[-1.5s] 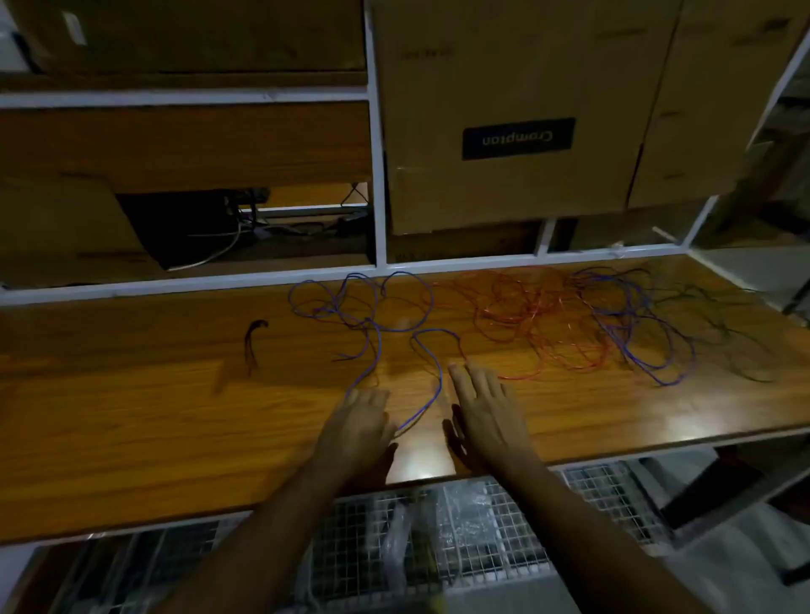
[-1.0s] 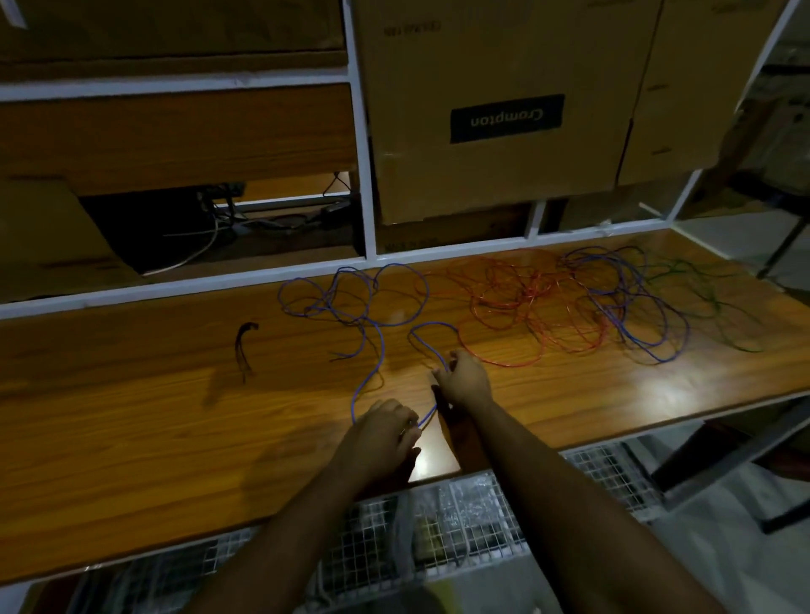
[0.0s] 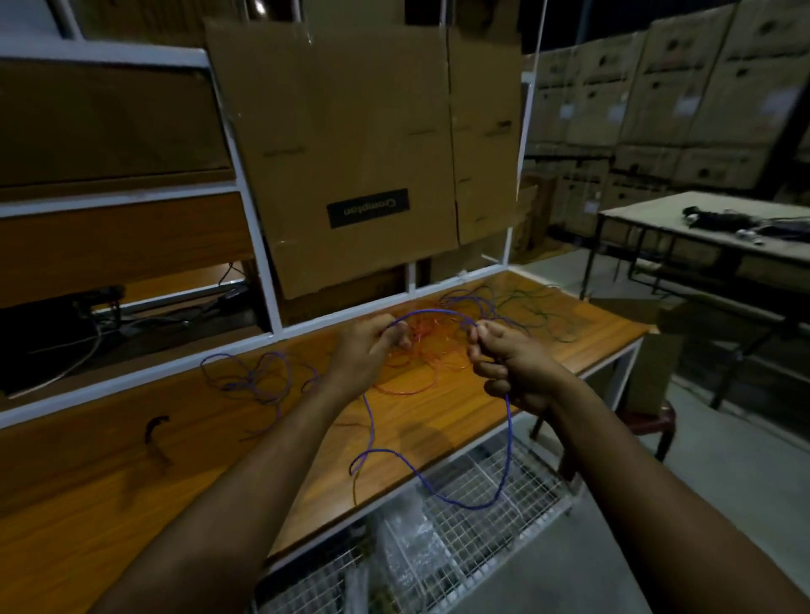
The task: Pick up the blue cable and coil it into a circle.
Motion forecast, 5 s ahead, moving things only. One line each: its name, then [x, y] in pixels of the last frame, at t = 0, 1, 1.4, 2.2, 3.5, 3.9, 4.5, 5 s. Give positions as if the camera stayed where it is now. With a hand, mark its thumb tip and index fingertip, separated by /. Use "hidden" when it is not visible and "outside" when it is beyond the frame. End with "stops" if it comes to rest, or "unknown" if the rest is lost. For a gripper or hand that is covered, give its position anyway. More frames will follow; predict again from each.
blue cable: [424, 313] [329, 252] [351, 208] [353, 178] [321, 197] [331, 209] [321, 220] [317, 180]
left hand: [402, 319]/[403, 344] [298, 168]/[324, 172] [329, 153]/[353, 157] [283, 121]/[282, 135] [282, 127]/[298, 133] [299, 125]/[310, 137] [282, 131]/[282, 149] [251, 122]/[255, 139]
right hand: [475, 329]/[473, 339] [379, 246]/[371, 251] [342, 125]/[353, 124] [372, 150]/[370, 177] [303, 147]/[293, 140] [319, 122]/[339, 130] [322, 131]/[332, 156] [361, 268]/[356, 254]

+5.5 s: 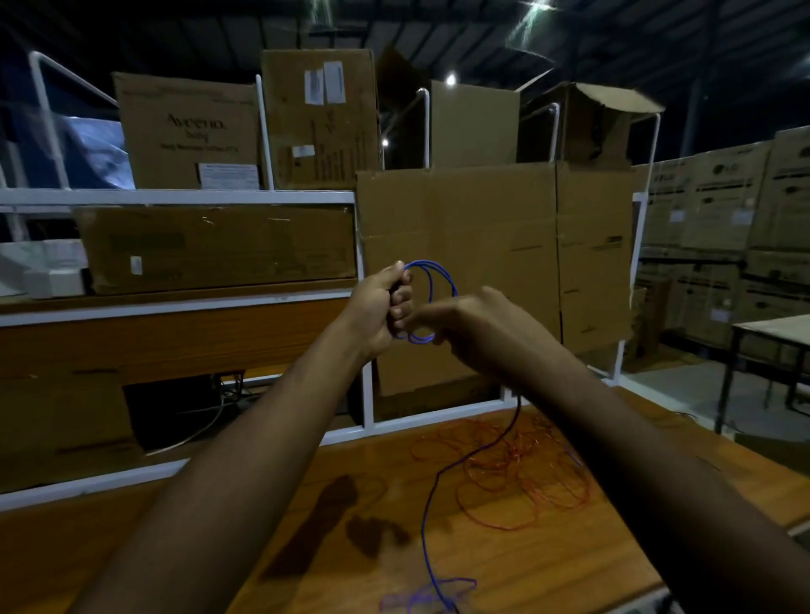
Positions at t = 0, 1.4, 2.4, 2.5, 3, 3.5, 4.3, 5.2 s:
blue cable: [429, 304] [433, 308] [441, 347] [439, 342] [428, 316] [401, 309] [434, 358] [423, 353]
left hand: [398, 266]/[406, 283] [392, 259]/[386, 279] [433, 279]/[421, 315] [423, 279]/[402, 306] [387, 262]/[383, 288] [349, 255]/[350, 278] [414, 280]/[429, 313] [418, 281]/[400, 306]
right hand: [443, 321]/[400, 315] [461, 400]/[455, 424] [440, 258]/[471, 300] [457, 271]/[483, 310] [483, 353]/[487, 364] [481, 397]/[471, 399] [429, 311]/[427, 302] [439, 354]/[440, 335]

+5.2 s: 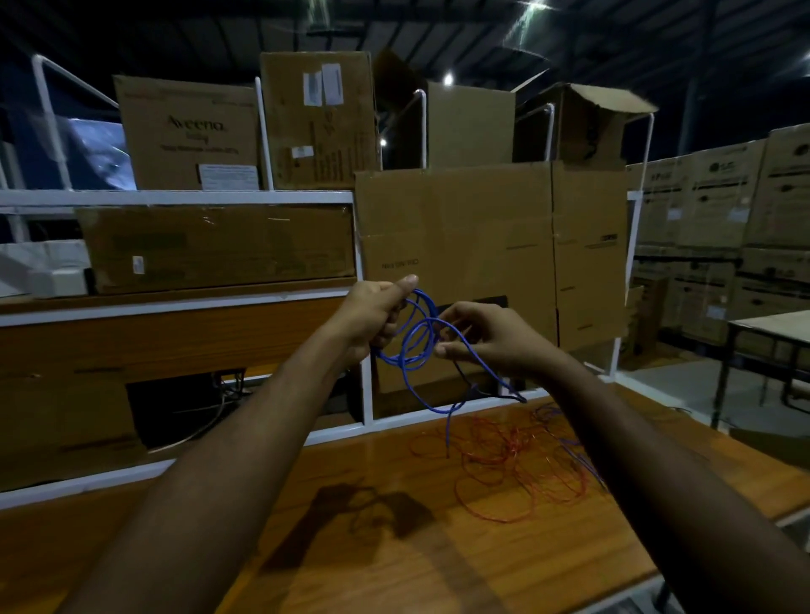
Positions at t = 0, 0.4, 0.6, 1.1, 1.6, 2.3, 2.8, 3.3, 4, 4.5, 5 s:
blue cable: [420, 348] [425, 349] [433, 349] [418, 353] [422, 353] [414, 357] [399, 374] [405, 350] [399, 340] [408, 336] [413, 337]
left hand: [415, 278]/[397, 303] [414, 283]/[400, 307] [412, 284]/[399, 308] [409, 287]/[398, 310] [399, 305]/[390, 328] [384, 333]/[375, 360] [361, 318]/[360, 342] [388, 287]/[386, 312] [381, 285]/[380, 305] [386, 282]/[383, 304] [389, 299]/[380, 329]
right hand: [436, 349]/[437, 330] [434, 353]/[439, 349] [438, 342]/[438, 342] [454, 317]/[437, 335] [495, 274]/[487, 279] [568, 297]/[557, 291] [541, 378]/[530, 382] [418, 396]/[435, 390] [424, 429]/[395, 418] [379, 413]/[394, 380] [488, 319]/[478, 322]

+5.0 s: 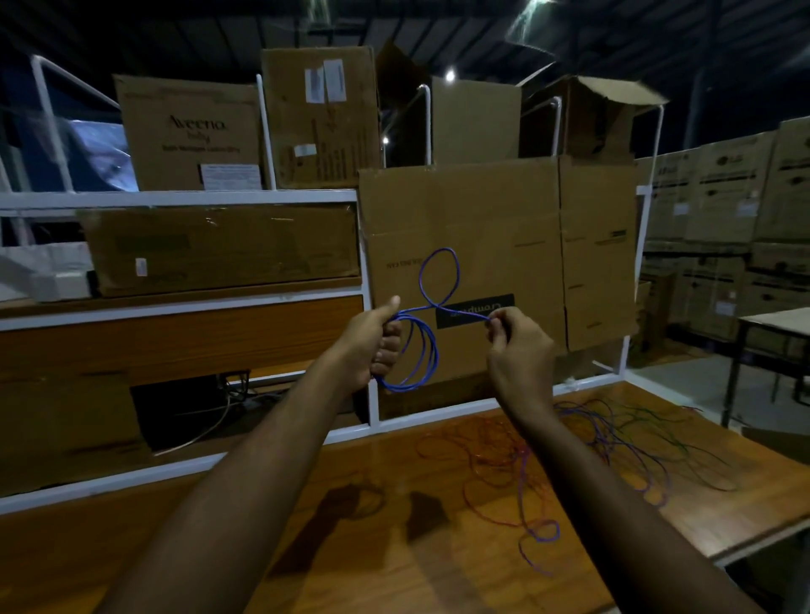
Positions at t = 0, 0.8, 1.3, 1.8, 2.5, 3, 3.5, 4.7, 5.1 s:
blue cable: [421, 339] [417, 365] [411, 364] [401, 363] [406, 341] [389, 342] [416, 344] [420, 369] [408, 347]
left hand: [396, 299]/[387, 331] [400, 329]/[393, 355] [405, 321]/[400, 345] [396, 323]/[392, 346] [373, 290]/[365, 317] [354, 301]/[355, 324] [379, 299]/[376, 329] [396, 317]/[389, 348] [365, 307]/[360, 334]
right hand: [499, 319]/[487, 323] [533, 312]/[515, 316] [452, 338]/[422, 288] [439, 337]/[423, 316] [459, 396]/[445, 409] [482, 315]/[466, 354] [483, 353]/[481, 370] [487, 317]/[487, 341] [468, 373]/[473, 404]

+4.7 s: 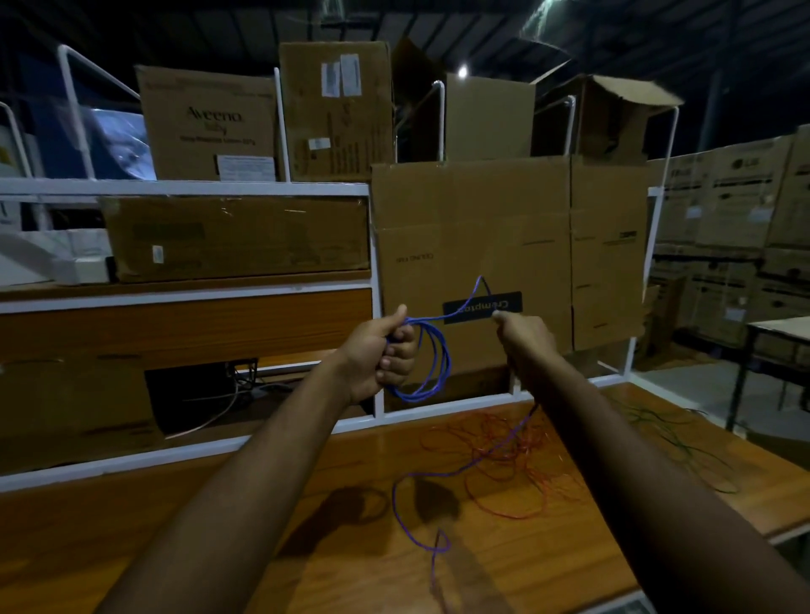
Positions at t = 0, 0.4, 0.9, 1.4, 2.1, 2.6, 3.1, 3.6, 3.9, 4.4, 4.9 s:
blue cable: [429, 360] [418, 338] [413, 333] [424, 376] [433, 346] [441, 352] [419, 328] [416, 320] [418, 336] [429, 357] [431, 362]
left hand: [407, 308]/[400, 338] [377, 298]/[372, 323] [376, 288]/[381, 314] [425, 311]/[435, 344] [413, 291]/[400, 318] [417, 307]/[428, 335] [373, 291]/[375, 312] [374, 285]/[380, 307] [383, 296]/[389, 319] [405, 306]/[414, 330] [413, 312]/[412, 335]
right hand: [495, 311]/[495, 335] [475, 365]/[479, 396] [449, 410]/[438, 418] [423, 354]/[407, 329] [472, 314]/[450, 326] [467, 318]/[461, 331] [456, 389]/[461, 382] [443, 426]/[451, 411] [414, 426]/[414, 429] [420, 308]/[450, 319] [435, 302]/[436, 340]

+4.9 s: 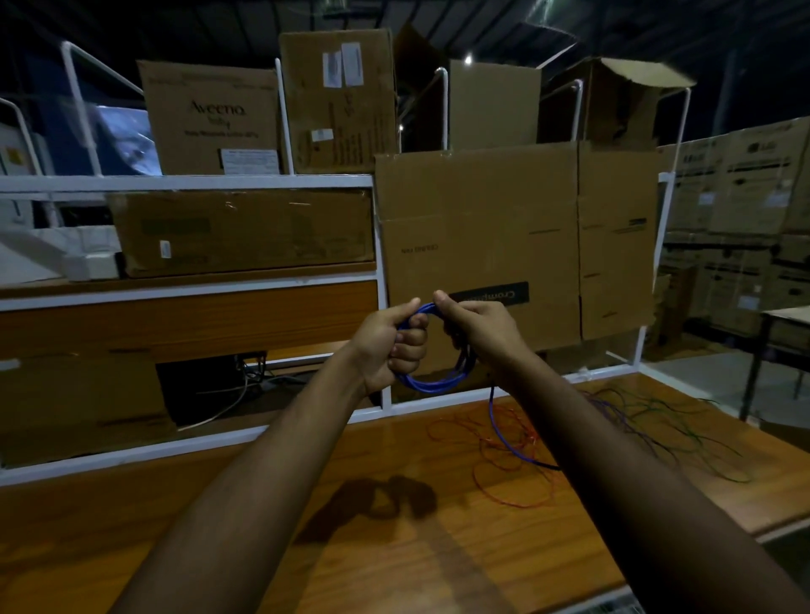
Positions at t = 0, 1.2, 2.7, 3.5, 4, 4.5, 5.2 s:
blue cable: [435, 351] [405, 320] [429, 322] [438, 374] [480, 414] [453, 491] [278, 540]
left hand: [417, 301]/[416, 324] [366, 286]/[374, 303] [392, 294]/[409, 315] [420, 293]/[437, 335] [475, 337]/[485, 375] [437, 427]/[447, 459] [283, 491]/[280, 519]
right hand: [439, 291]/[440, 329] [422, 400]/[399, 389] [403, 370]/[413, 365] [437, 313]/[442, 338] [490, 344]/[482, 378] [472, 436]/[461, 454] [290, 508]/[294, 528]

